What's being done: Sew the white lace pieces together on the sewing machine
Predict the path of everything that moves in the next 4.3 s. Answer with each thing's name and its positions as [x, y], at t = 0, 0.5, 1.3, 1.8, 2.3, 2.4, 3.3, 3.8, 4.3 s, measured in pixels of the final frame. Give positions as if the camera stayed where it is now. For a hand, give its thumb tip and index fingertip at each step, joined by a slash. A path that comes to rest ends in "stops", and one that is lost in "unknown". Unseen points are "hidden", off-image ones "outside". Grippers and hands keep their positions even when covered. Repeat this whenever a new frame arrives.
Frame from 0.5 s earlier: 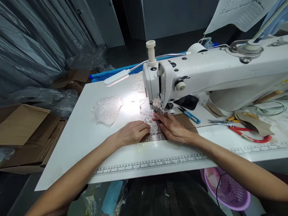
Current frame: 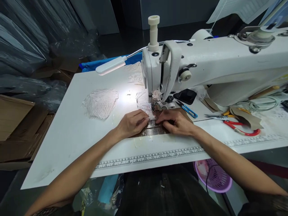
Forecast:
left hand: [148, 121]/[149, 120] [149, 124]/[153, 124] [148, 122]/[152, 120] [150, 125]/[153, 124] [150, 126]/[153, 125] [151, 126]/[153, 125] [151, 125]/[152, 116] [151, 120]/[152, 113] [149, 120]/[152, 113]
right hand: [163, 123]/[155, 124] [164, 125]/[154, 127] [161, 127]/[152, 126] [162, 127]/[152, 126] [164, 122]/[153, 118] [164, 123]/[153, 121] [162, 126]/[154, 124] [162, 126]/[152, 122] [160, 124]/[152, 120]

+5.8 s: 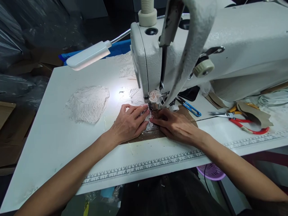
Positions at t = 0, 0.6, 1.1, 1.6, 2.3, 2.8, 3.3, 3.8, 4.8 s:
white lace piece: [143, 110] [142, 109] [141, 106] [140, 108] [140, 103] [137, 104] [138, 105] [137, 104] [133, 99]
blue thread snips: [190, 107] [190, 107] [190, 107] [190, 107] [190, 107] [190, 107] [190, 107] [188, 106] [156, 110]
left hand: [146, 122]/[151, 114] [146, 121]/[150, 113] [146, 122]/[151, 113] [146, 123]/[150, 114] [147, 121]/[150, 113] [149, 117]/[149, 108] [144, 120]/[145, 120] [147, 121]/[149, 120] [146, 113]/[144, 100]
right hand: [160, 126]/[151, 122] [160, 125]/[150, 121] [158, 125]/[150, 121] [159, 125]/[150, 121] [159, 124]/[150, 119] [163, 120]/[154, 111] [163, 119]/[156, 112] [182, 107]/[178, 102] [154, 112]/[158, 111]

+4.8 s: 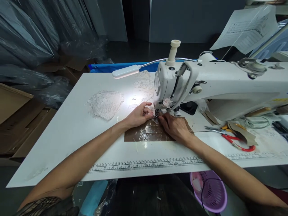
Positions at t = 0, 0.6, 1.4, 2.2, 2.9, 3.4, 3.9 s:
blue thread snips: [161, 117] [156, 116] [158, 115] [173, 120] [190, 125] stops
left hand: [154, 117]/[153, 107] [153, 117]/[155, 108] [155, 119]/[155, 109] [154, 121]/[154, 122] [155, 122]/[156, 123] [155, 125]/[156, 124] [152, 124]/[155, 122]
right hand: [161, 117]/[163, 118] [155, 116]/[159, 117] [156, 115]/[158, 117] [165, 119]/[164, 121] [166, 124]/[158, 121] [164, 127]/[156, 123] [162, 126]/[156, 120]

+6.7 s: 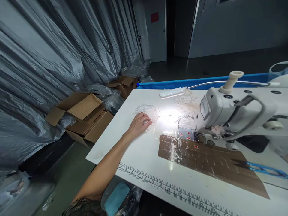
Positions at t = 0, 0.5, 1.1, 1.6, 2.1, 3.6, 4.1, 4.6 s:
white lace piece: [147, 115] [168, 150] [174, 157] [196, 179] [189, 150] [190, 144] stops
left hand: [151, 122]/[150, 122] [169, 142]/[171, 136] [174, 144]/[171, 143] [198, 166]/[198, 165] [186, 140]/[189, 136] [193, 151]/[195, 152] [194, 151]/[196, 153] [192, 149]/[195, 144]

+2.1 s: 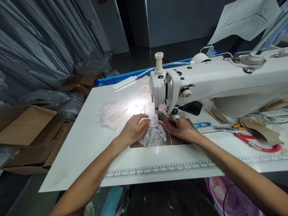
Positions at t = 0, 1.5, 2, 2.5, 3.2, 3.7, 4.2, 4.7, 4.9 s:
white lace piece: [152, 133] [152, 128] [152, 128] [152, 126] [152, 124] [152, 119] stops
left hand: [149, 125]/[151, 121] [157, 133]/[159, 133] [157, 133]/[160, 133] [156, 131]/[158, 126] [157, 132]/[159, 125] stops
right hand: [164, 122]/[168, 128] [166, 129]/[159, 124] [169, 134]/[160, 130] [169, 135]/[160, 132] [168, 136]/[160, 132] [166, 133]/[159, 130] stops

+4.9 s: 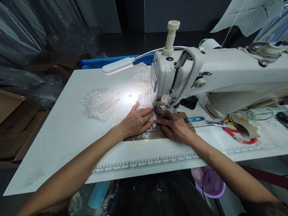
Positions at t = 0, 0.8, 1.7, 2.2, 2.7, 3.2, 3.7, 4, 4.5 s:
white lace piece: [147, 110] [146, 106] [146, 106] [147, 106] [144, 103] stops
blue thread snips: [194, 119] [194, 119] [194, 119] [192, 119] [188, 126] [164, 114] [155, 112] [157, 113] [167, 113]
left hand: [153, 123]/[156, 116] [154, 119]/[156, 115] [152, 121]/[155, 119] [152, 125]/[154, 123] [155, 120]/[157, 116] [154, 114]/[152, 107] [152, 113]/[152, 105] [152, 115]/[153, 107] [155, 118]/[155, 117]
right hand: [162, 126]/[154, 122] [162, 125]/[155, 118] [170, 116]/[167, 119] [192, 118]/[186, 113] [186, 126]/[187, 130] [162, 115]/[165, 118] [155, 113]/[160, 114] [156, 116]/[159, 116] [171, 114]/[171, 117]

